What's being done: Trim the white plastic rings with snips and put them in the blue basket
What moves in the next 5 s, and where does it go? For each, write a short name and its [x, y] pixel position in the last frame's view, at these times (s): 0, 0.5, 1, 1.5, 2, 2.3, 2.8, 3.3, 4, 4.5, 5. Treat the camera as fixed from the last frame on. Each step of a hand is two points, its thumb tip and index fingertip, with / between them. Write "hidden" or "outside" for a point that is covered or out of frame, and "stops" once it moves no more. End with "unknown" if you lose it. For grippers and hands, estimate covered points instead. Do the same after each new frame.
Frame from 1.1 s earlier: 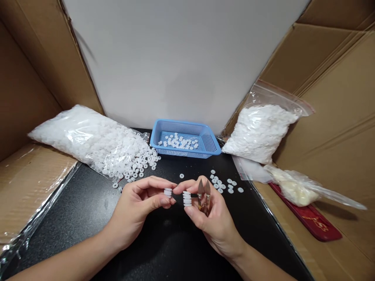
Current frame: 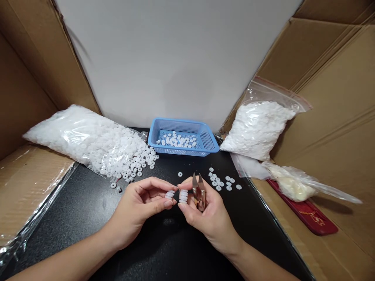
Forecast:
metal thread snips: [199, 193] [199, 193] [199, 194] [199, 195] [200, 192] [191, 190] [185, 195] [179, 188] [177, 194] stops
short stack of white plastic rings: [170, 194] [169, 194] [169, 195] [168, 194] [166, 189] [166, 192] [164, 190] [165, 188] [169, 193] stops
stack of white plastic rings: [183, 197] [182, 196] [182, 197] [181, 198] [182, 192] [182, 187] [165, 200] [152, 196] [152, 199] stops
left hand: [177, 201]/[173, 191] [175, 203]/[169, 188] [176, 201]/[170, 192] [174, 196]/[169, 190] [172, 192]/[169, 182] [171, 193]/[169, 188] [169, 189]/[168, 191] [171, 186]/[172, 183] [176, 192]/[177, 190] [177, 196]/[178, 192] [178, 198]/[178, 195]
right hand: [176, 204]/[180, 193] [176, 204]/[175, 193] [176, 205]/[173, 193] [176, 203]/[172, 192] [178, 196]/[175, 186] [180, 190]/[178, 183] [165, 204]/[168, 189] [186, 195]/[176, 176] [186, 198]/[175, 177] [187, 198]/[173, 179] [189, 197]/[172, 182]

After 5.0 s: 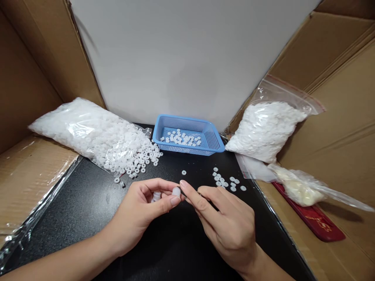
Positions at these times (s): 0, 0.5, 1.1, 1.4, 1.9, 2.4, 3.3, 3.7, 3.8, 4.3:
metal thread snips: [186, 192] [187, 193] [186, 197] [186, 199] [185, 200] [185, 199] [221, 202] [219, 197] [215, 201] [201, 209]
short stack of white plastic rings: [176, 192] [173, 189] [175, 193] [175, 193] [176, 193] [176, 193] [177, 191] [175, 193] [175, 194] [179, 201]
stack of white plastic rings: [156, 196] [155, 188] hidden hidden hidden hidden [158, 192] [160, 193] [160, 193] [158, 197]
left hand: [184, 196]/[184, 192] [178, 191]/[180, 184] [178, 195]/[184, 187] [177, 196]/[184, 188] [178, 195]/[185, 188] [176, 196]/[184, 189] [182, 192]/[183, 189] [182, 193]/[183, 192] [182, 194]/[183, 193] [187, 208]/[179, 204]
right hand: [194, 195]/[179, 179] [192, 197]/[180, 188] [190, 199]/[180, 193] [190, 200]/[180, 192] [191, 199]/[180, 190] [192, 200]/[180, 189] [199, 187]/[196, 203] [197, 187]/[195, 201] [194, 190]/[191, 198] [178, 206]/[174, 197]

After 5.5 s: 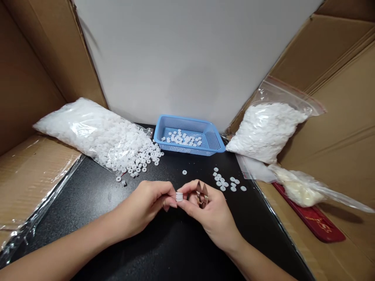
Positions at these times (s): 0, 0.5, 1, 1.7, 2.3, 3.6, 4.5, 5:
metal thread snips: [202, 195] [201, 182] [188, 209] [187, 208] [192, 199] [197, 203] [190, 193] [196, 198]
short stack of white plastic rings: [179, 197] [193, 189] [187, 203] [185, 203] [185, 199] [187, 205] [181, 200] [184, 206]
stack of white plastic rings: hidden [163, 193] [169, 196] [170, 200] [178, 196] [179, 204] [173, 198] [178, 204]
left hand: [180, 202]/[171, 210] [155, 164]/[179, 173] [152, 164]/[181, 169] [147, 164]/[175, 161] [151, 163]/[174, 163] [171, 174]/[172, 195] [178, 187]/[169, 206] [177, 187]/[170, 203]
right hand: [177, 200]/[179, 199] [185, 193]/[184, 183] [167, 202]/[167, 191] [166, 205]/[170, 198] [171, 200]/[178, 194] [174, 206]/[180, 201] [171, 205]/[174, 195] [175, 211]/[178, 200]

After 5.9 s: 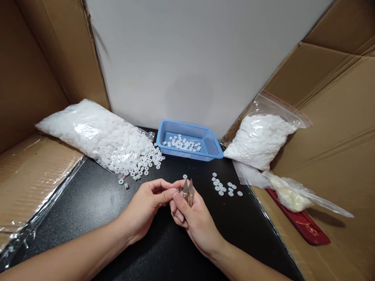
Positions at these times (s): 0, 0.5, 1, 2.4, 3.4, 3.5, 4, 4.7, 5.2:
metal thread snips: [188, 193] [186, 167] [194, 139] [187, 195] hidden hidden [212, 200] [190, 141] [158, 166]
short stack of white plastic rings: [179, 190] [163, 179] [169, 182] [179, 193] [180, 197] [180, 197] [180, 195] hidden hidden
left hand: [183, 188]/[175, 196] [168, 171]/[162, 179] [174, 179]/[175, 177] [186, 198]/[186, 192] [187, 202]/[189, 198] [186, 201]/[188, 199] [182, 198]/[188, 195] [143, 171]/[158, 156] [150, 173]/[151, 168]
right hand: [174, 191]/[171, 191] [174, 158]/[167, 164] [186, 138]/[186, 134] [194, 195]/[183, 182] [196, 201]/[183, 185] [197, 200]/[183, 185] [191, 192]/[190, 197] [179, 142]/[179, 139] [155, 170]/[155, 167]

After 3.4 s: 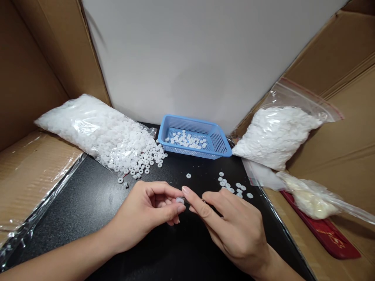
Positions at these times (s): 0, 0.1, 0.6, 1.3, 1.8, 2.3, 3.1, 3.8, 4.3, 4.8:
metal thread snips: hidden hidden [217, 206] [193, 138] [159, 163] [174, 188] [176, 188] [180, 195] [197, 203] [202, 208]
left hand: [188, 207]/[190, 203] [187, 206]/[189, 204] [183, 202]/[190, 198] [141, 169]/[157, 153] [150, 171]/[151, 165] [160, 186]/[163, 185] [156, 170]/[158, 170] [162, 175]/[163, 179] [184, 197]/[185, 184] [185, 198]/[188, 176]
right hand: [198, 206]/[184, 188] [199, 205]/[183, 188] [193, 195]/[192, 201] [181, 138]/[181, 134] [156, 167]/[156, 164] [174, 189]/[170, 190] [180, 190]/[175, 190] [182, 195]/[182, 194] [177, 215]/[184, 199] [175, 214]/[182, 201]

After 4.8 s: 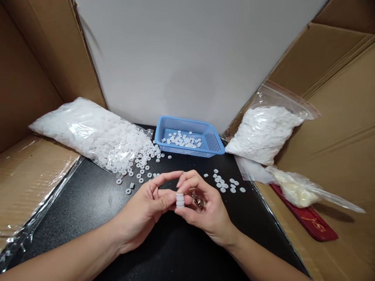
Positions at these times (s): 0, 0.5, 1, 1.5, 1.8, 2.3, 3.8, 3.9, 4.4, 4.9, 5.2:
metal thread snips: [198, 201] [195, 204] [196, 202] [196, 200] [194, 202] [195, 203] [189, 171] [189, 171] [161, 183] [180, 166] [188, 163]
tall stack of white plastic rings: [180, 200] [179, 203] [181, 206] [181, 206] [181, 208] [181, 207] hidden hidden hidden hidden hidden
left hand: [182, 193]/[184, 174] [183, 194]/[184, 176] [186, 199]/[186, 176] [185, 199]/[187, 174] [187, 202]/[187, 179] [187, 207]/[188, 177] [151, 191]/[151, 190] [150, 192]/[151, 193] [151, 184]/[152, 187] [155, 185]/[158, 186] [156, 180]/[157, 184]
right hand: [173, 209]/[180, 196] [174, 212]/[180, 199] [175, 215]/[180, 200] [176, 216]/[181, 201] [175, 217]/[181, 202] [178, 215]/[182, 202] [182, 174]/[185, 171] [182, 175]/[185, 175] [162, 187]/[156, 184] [176, 170]/[176, 169] [180, 167]/[179, 165]

